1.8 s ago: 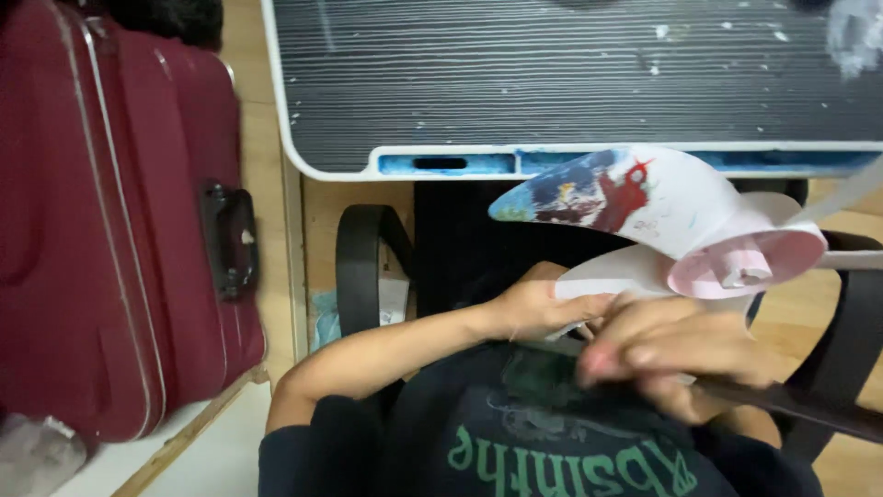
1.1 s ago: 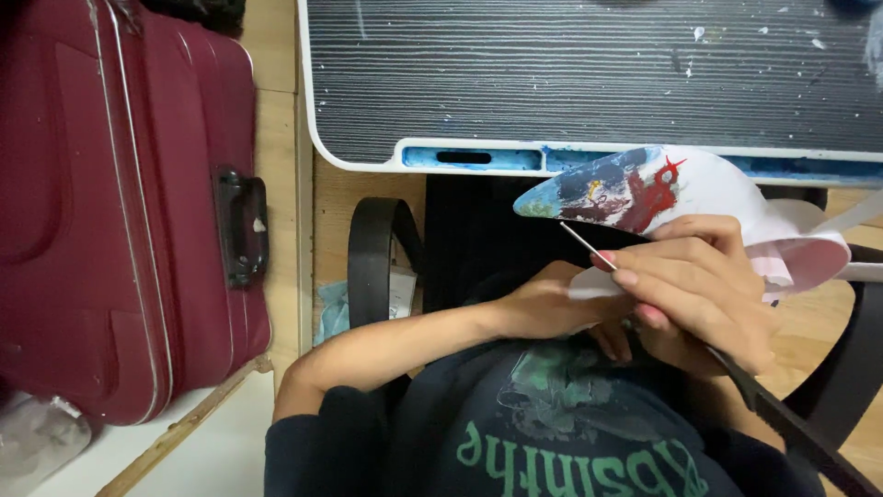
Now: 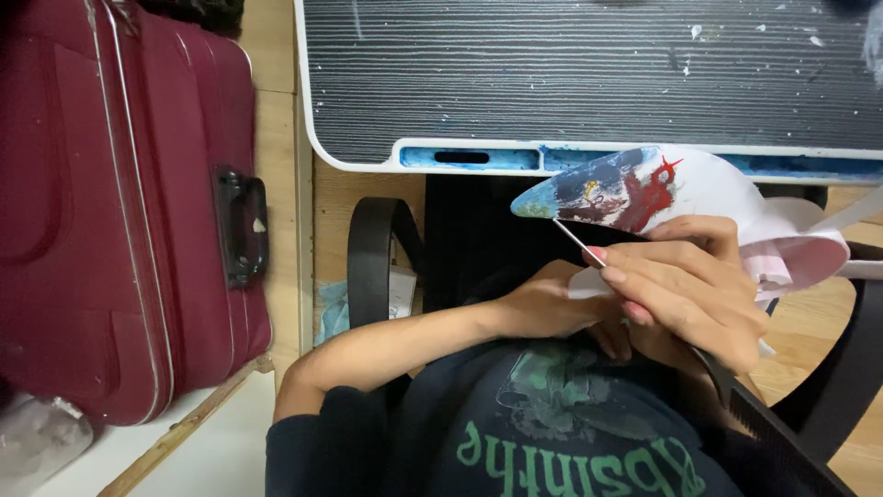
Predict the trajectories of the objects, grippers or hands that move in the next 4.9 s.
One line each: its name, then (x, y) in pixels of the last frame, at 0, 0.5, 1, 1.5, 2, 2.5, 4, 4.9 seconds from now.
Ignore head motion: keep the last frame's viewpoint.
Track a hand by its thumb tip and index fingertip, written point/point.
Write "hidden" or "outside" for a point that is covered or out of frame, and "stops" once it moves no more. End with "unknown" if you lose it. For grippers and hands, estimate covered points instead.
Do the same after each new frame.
right hand: (629, 306)/(606, 270) (640, 302)/(616, 270) (638, 301)/(613, 264) (635, 304)/(608, 265) (635, 306)/(609, 268) (650, 298)/(623, 265) (655, 305)/(628, 270) (621, 285)/(617, 272)

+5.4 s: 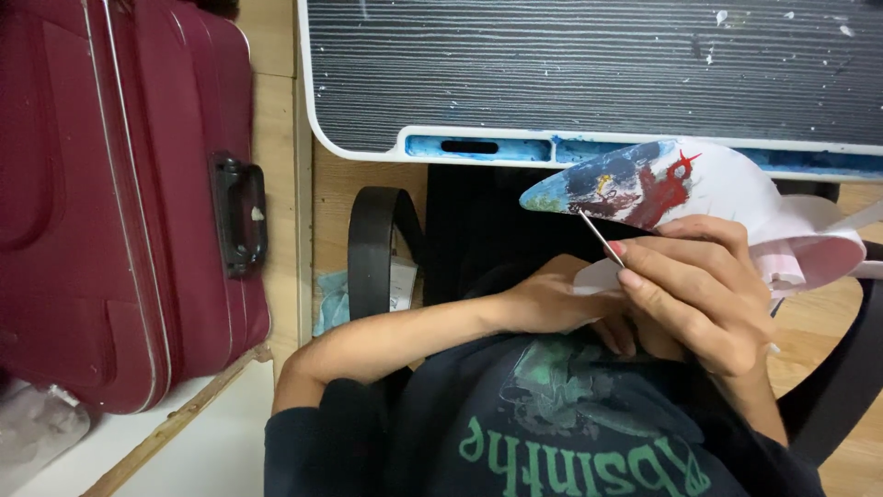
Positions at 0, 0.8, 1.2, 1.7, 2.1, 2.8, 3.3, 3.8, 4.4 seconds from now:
black tail comb with a metal tip: (698, 363) (697, 363) (697, 364) (684, 369) (691, 371) (685, 373) (722, 372) (795, 368) (785, 360)
left hand: (645, 294)/(638, 324) (642, 294)/(638, 326) (644, 293)/(632, 326) (638, 295)/(631, 332) (638, 293)/(629, 326) (643, 296)/(632, 321) (638, 299)/(637, 318) (635, 303)/(656, 320) (639, 301)/(652, 302)
right hand: (627, 283)/(617, 274) (627, 280)/(626, 277) (630, 283)/(623, 280) (623, 286)/(615, 279) (620, 285)/(617, 277) (613, 279)/(610, 275) (655, 310)/(654, 291) (769, 330)/(747, 294) (771, 316)/(740, 288)

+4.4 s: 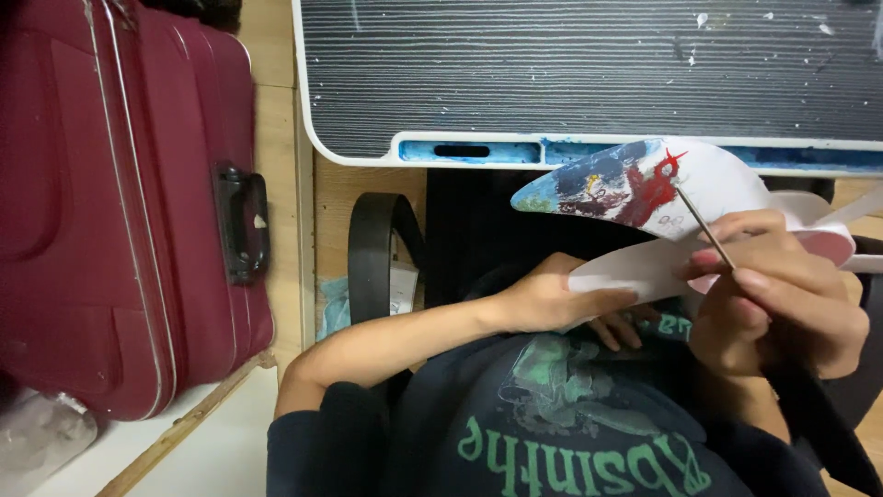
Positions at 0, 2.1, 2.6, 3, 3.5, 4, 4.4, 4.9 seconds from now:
white plastic fan propeller with a painted blade: (763, 232) (761, 255) (767, 262) (768, 253) (783, 237) stops
black tail comb with a metal tip: (777, 351) hidden hidden hidden (780, 330) (765, 344) (772, 340) (785, 343)
left hand: (635, 297)/(649, 299) (650, 286)/(637, 280) (638, 312)/(646, 318) (635, 304)/(645, 288) (636, 297)/(638, 290) (642, 299)/(649, 300) (642, 296)/(653, 295) (636, 297)/(638, 286)

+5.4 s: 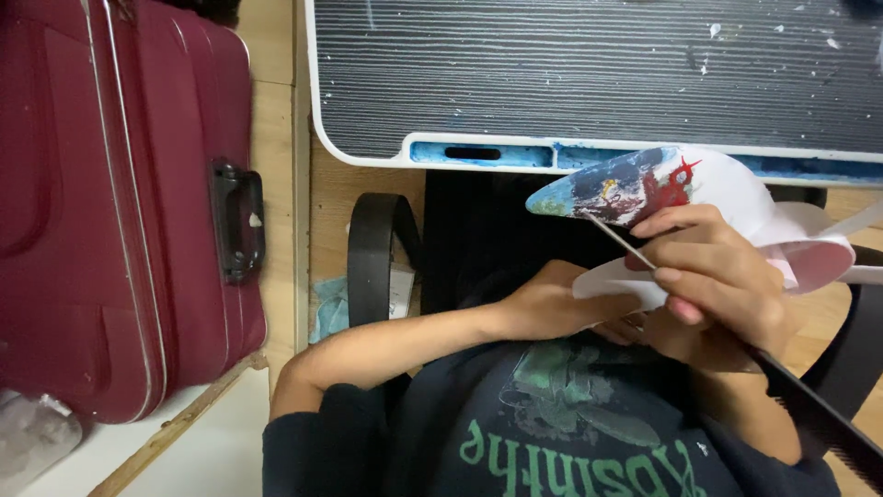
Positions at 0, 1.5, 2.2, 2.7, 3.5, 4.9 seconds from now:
right hand: (677, 307)/(655, 284) (694, 319)/(679, 300) (710, 327)/(689, 304) (698, 327)/(680, 293) (699, 323)/(689, 302) (692, 323)/(674, 297)

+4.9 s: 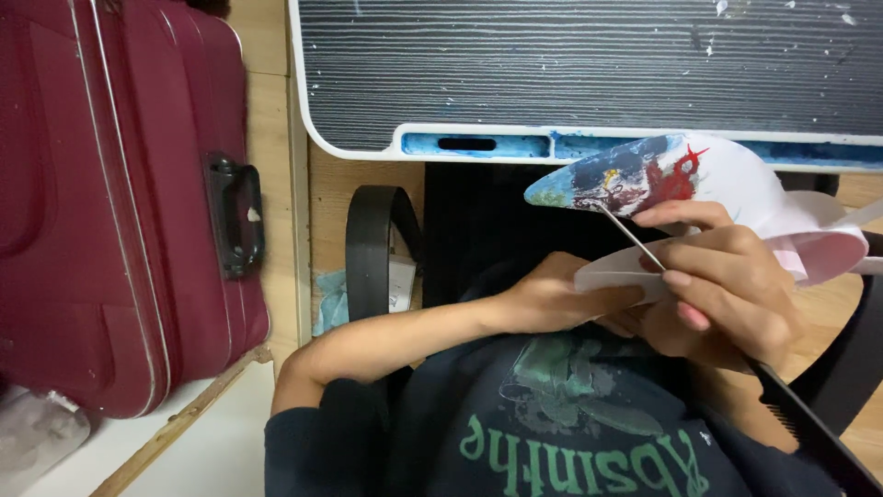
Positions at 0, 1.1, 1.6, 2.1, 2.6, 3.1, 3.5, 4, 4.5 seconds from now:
black tail comb with a metal tip: (752, 362) (767, 360) (768, 362) (777, 361) (775, 358) (789, 356) stops
right hand: (697, 319)/(679, 291) (685, 300)/(703, 293) (711, 316)/(708, 302) (710, 312)/(718, 313) (718, 314)/(735, 315) (746, 325)/(729, 322) (715, 313)/(719, 311) (736, 329)/(734, 328) (735, 332)/(723, 327)

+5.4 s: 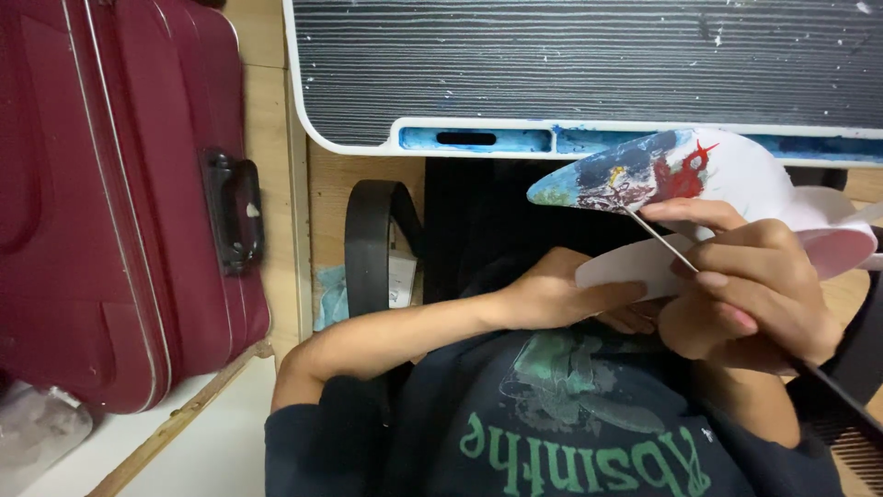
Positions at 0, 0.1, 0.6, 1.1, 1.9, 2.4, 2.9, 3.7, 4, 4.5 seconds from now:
white plastic fan propeller with a painted blade: (795, 233) (793, 229) (760, 248) (761, 233) (763, 234) (763, 233) (762, 232) (789, 231) stops
black tail comb with a metal tip: (797, 363) (844, 359) (872, 271) outside (873, 254) (870, 249) (834, 247) (699, 349) stops
left hand: (636, 292)/(645, 283) (640, 295)/(651, 302) (635, 296)/(651, 298) (630, 289)/(645, 295) (634, 288)/(650, 291) (631, 287)/(623, 280) (632, 280)/(621, 284) (646, 279)/(631, 281) (643, 275)/(631, 280) (642, 273)/(625, 288)
right hand: (749, 339)/(731, 325) (823, 354)/(754, 310) (788, 244)/(824, 265) (856, 218)/(861, 240) outside/(863, 275) outside/(881, 264) (855, 289)/(821, 271) (635, 286)/(627, 264) (635, 280)/(625, 261) (649, 277)/(638, 253)

